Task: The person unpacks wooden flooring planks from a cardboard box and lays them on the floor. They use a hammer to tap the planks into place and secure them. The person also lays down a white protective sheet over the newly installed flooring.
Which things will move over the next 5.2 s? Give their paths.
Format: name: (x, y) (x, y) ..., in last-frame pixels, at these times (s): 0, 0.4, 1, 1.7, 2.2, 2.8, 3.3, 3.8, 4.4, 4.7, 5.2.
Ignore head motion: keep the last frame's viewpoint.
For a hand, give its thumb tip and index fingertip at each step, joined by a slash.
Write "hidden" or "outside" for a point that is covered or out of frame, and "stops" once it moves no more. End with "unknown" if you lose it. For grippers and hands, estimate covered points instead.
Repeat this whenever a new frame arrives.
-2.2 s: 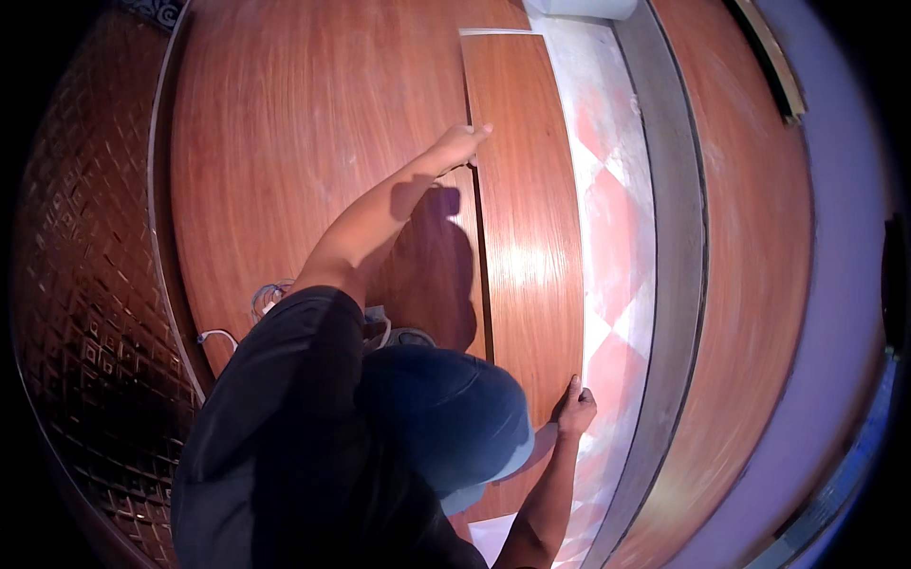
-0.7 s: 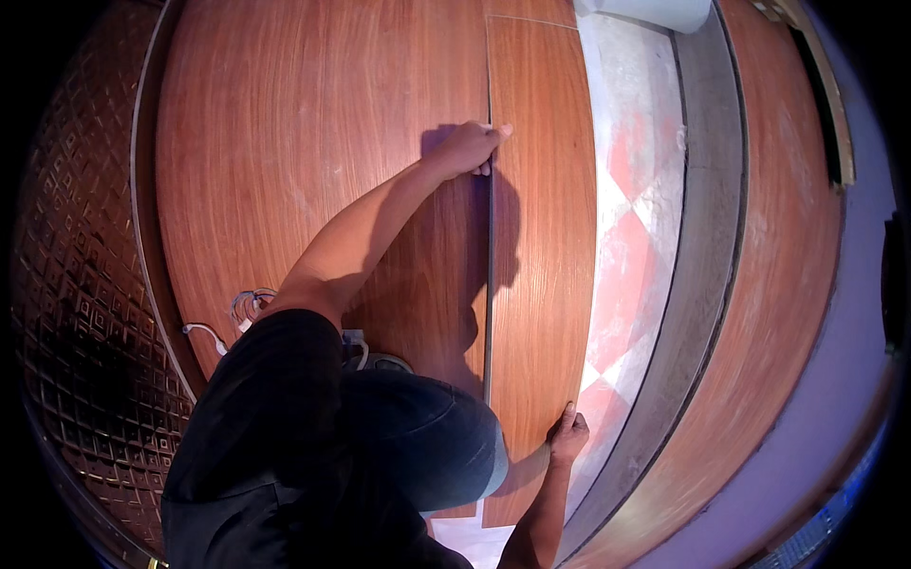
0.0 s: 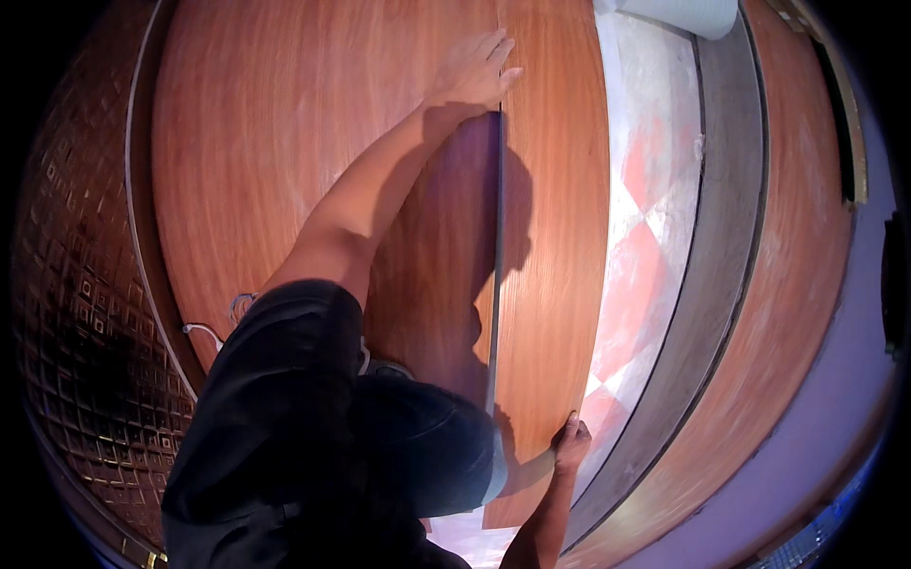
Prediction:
wooden flooring plank: (552, 270) (560, 269) (553, 269) (518, 275) (502, 326) (506, 289) (539, 256) stops
claw hammer: hidden hidden hidden hidden hidden hidden (411, 502) (403, 491) (409, 489) (454, 505) (657, 353)
left hand: (516, 69)/(506, 40) (514, 73)/(510, 45) (515, 73)/(513, 47) (507, 69)/(506, 42) (503, 95)/(514, 73) (546, 307)/(582, 307) (546, 298)/(589, 299) (440, 446)/(461, 433) (425, 393)/(434, 377) (481, 295)/(496, 284) (574, 195)/(614, 185)
right hand: (577, 413)/(564, 435) (583, 430)/(569, 451) (576, 420)/(567, 443) (533, 397)/(552, 400) (537, 390)/(556, 384) (533, 375)/(549, 374) (406, 500)/(408, 502) (414, 482)/(416, 491) (412, 481)/(418, 486) (453, 491)/(459, 491) (617, 395)/(627, 393)

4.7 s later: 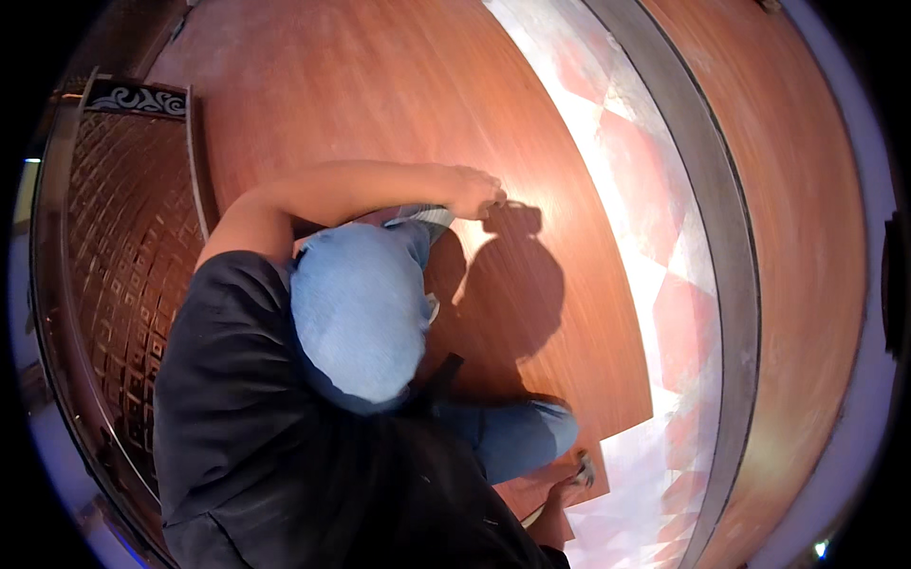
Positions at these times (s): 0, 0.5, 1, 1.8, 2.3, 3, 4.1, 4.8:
claw hammer: (581, 478) (628, 145) (525, 15) (520, 20) (518, 21) (566, 80) (505, 224) (505, 224)
left hand: (483, 218)/(494, 207) (520, 121)/(545, 97) (549, 106)/(553, 107) (548, 117)/(556, 95) (535, 117)/(554, 89) (533, 108)/(541, 103) (540, 123)/(566, 109) (558, 139)/(569, 130)
right hand: (578, 466)/(586, 467) (650, 239)/(663, 237) (572, 63)/(587, 56) (562, 59)/(573, 51) (559, 56)/(572, 49) (594, 152)/(613, 150) (644, 357)/(651, 349) (644, 350)/(641, 351)

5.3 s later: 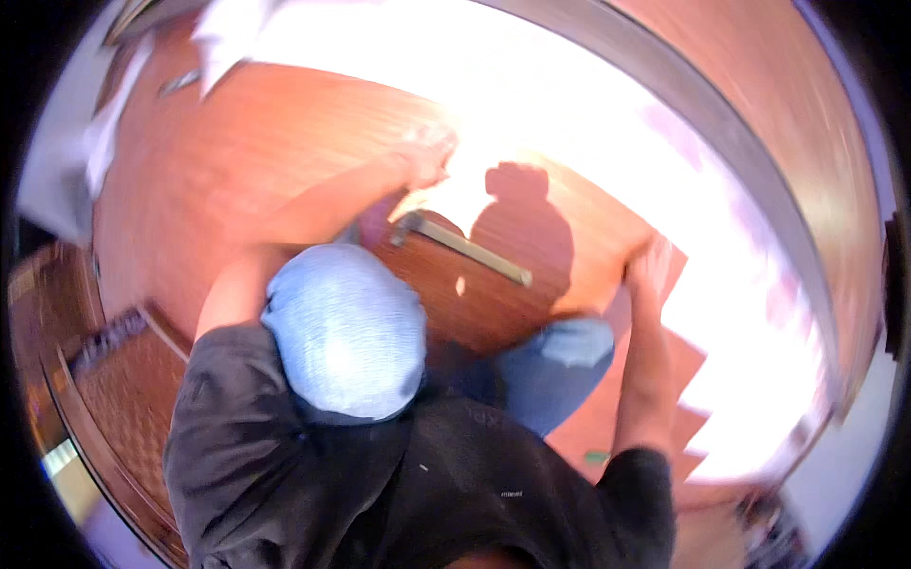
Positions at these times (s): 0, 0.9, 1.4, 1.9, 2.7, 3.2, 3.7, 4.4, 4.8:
white foam underlay strip: (231, 31) (273, 13) (366, 31) (378, 56) (387, 39) stops
left hand: (449, 173)/(454, 136) (249, 16)/(253, 17) (398, 74)/(403, 63) (471, 100)/(491, 75) (463, 77)/(481, 62) (432, 57)/(450, 39) (211, 225)/(200, 201) (138, 253)/(153, 248) (127, 414)/(134, 406)
right hand: (650, 251)/(655, 241) (526, 157)/(556, 145) (519, 157)/(548, 143) (511, 163)/(538, 152) (487, 156)/(520, 155) (487, 150)/(522, 140) (515, 147)/(547, 138) (257, 63)/(314, 54) outside

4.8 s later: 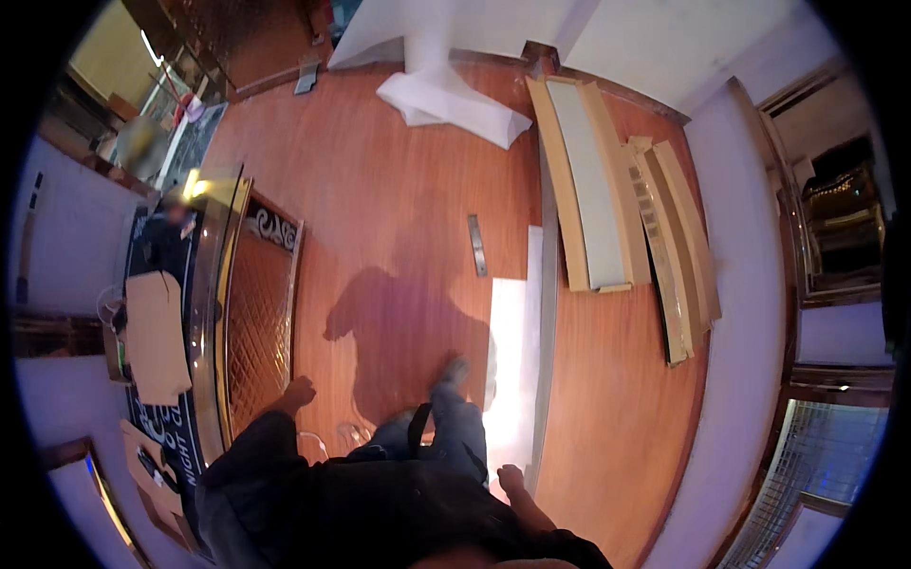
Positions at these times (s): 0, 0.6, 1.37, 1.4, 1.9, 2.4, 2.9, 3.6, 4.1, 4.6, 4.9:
large white foam sheet: (453, 108) (453, 108) (453, 108) (453, 108) (453, 108) (463, 104) (449, 115) (521, 48) (482, 91) (464, 180) (476, 253)
left hand: (317, 392)/(315, 385) (355, 278)/(357, 275) (354, 146)/(354, 150) (352, 143)/(351, 147) (354, 115)/(350, 122) (363, 90)/(360, 97) (351, 100)/(347, 105) (505, 33)/(519, 38) (445, 72)/(452, 76) (411, 176)/(412, 179) (423, 280)/(425, 282)
right hand: (499, 467)/(502, 466) (548, 218)/(552, 219) (518, 148)/(523, 153) (519, 144)/(525, 149) (501, 147)/(514, 150) (485, 135)/(496, 141) (469, 145)/(472, 150) (494, 46)/(497, 51) (424, 95)/(423, 105) (393, 182)/(389, 191) (404, 265)/(397, 279)

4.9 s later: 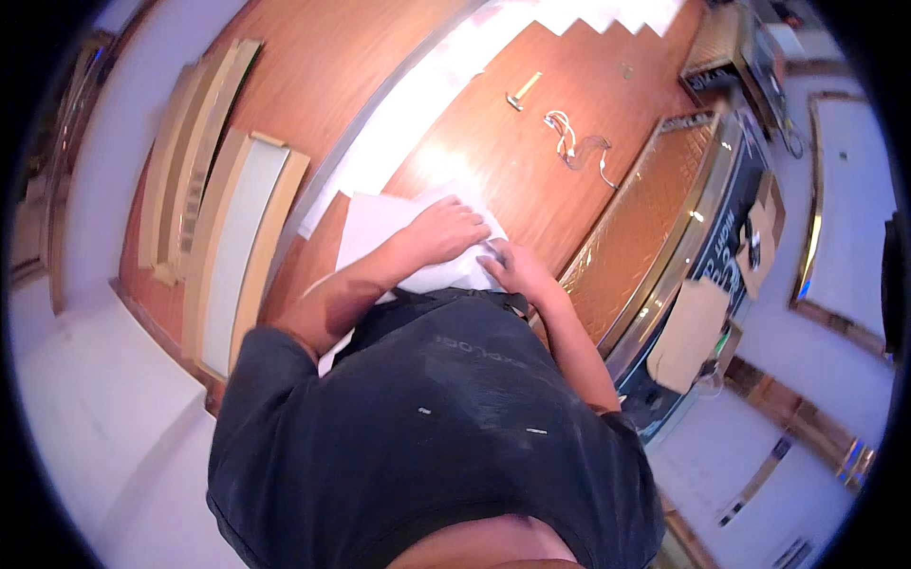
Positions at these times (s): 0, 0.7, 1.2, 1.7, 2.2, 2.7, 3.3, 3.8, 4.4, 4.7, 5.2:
large white foam sheet: (406, 235) (426, 172) (458, 85) (477, 58) (502, 44) (516, 8) (529, 25) (502, 16) (509, 16) (501, 11) (495, 22)
left hand: (478, 236)/(475, 234) (529, 88)/(531, 82) (538, 17)/(537, 17) (516, 28)/(510, 35) (584, 12)/(580, 19) outside outside (498, 39)/(486, 44) (472, 75)/(469, 87) (453, 37)/(442, 47) (462, 50)/(450, 51)
right hand: (483, 259)/(493, 251) (545, 80)/(546, 87) (551, 19)/(551, 20) (613, 51)/(609, 53) (636, 37)/(634, 42) (661, 16)/(668, 26) outside outside outside outside (508, 11)/(495, 5)

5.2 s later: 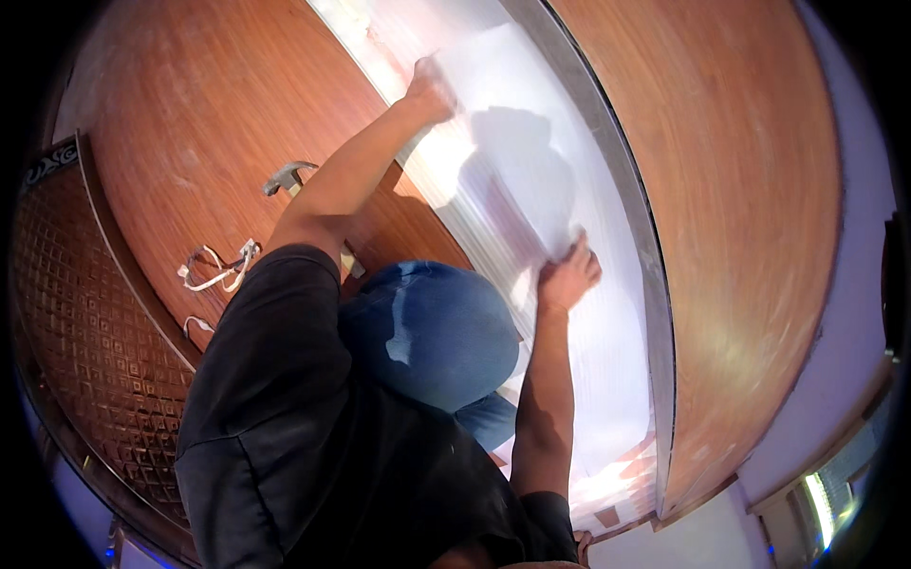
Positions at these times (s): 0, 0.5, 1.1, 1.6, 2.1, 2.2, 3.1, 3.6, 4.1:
large white foam sheet: (548, 228) (587, 256) (626, 326) (612, 394) (601, 400) (597, 403) (634, 399) (618, 408) (600, 302)
left hand: (465, 91)/(470, 65) (509, 120)/(567, 118) (677, 373)/(698, 345) (626, 567)/(669, 556) (602, 536)/(645, 519) (614, 539)/(645, 521) outside outside unknown
right hand: (556, 262)/(582, 234) (642, 386)/(654, 363) (628, 503)/(664, 509) (638, 567)/outside (630, 545)/(640, 552) (641, 546)/(653, 548) outside outside outside

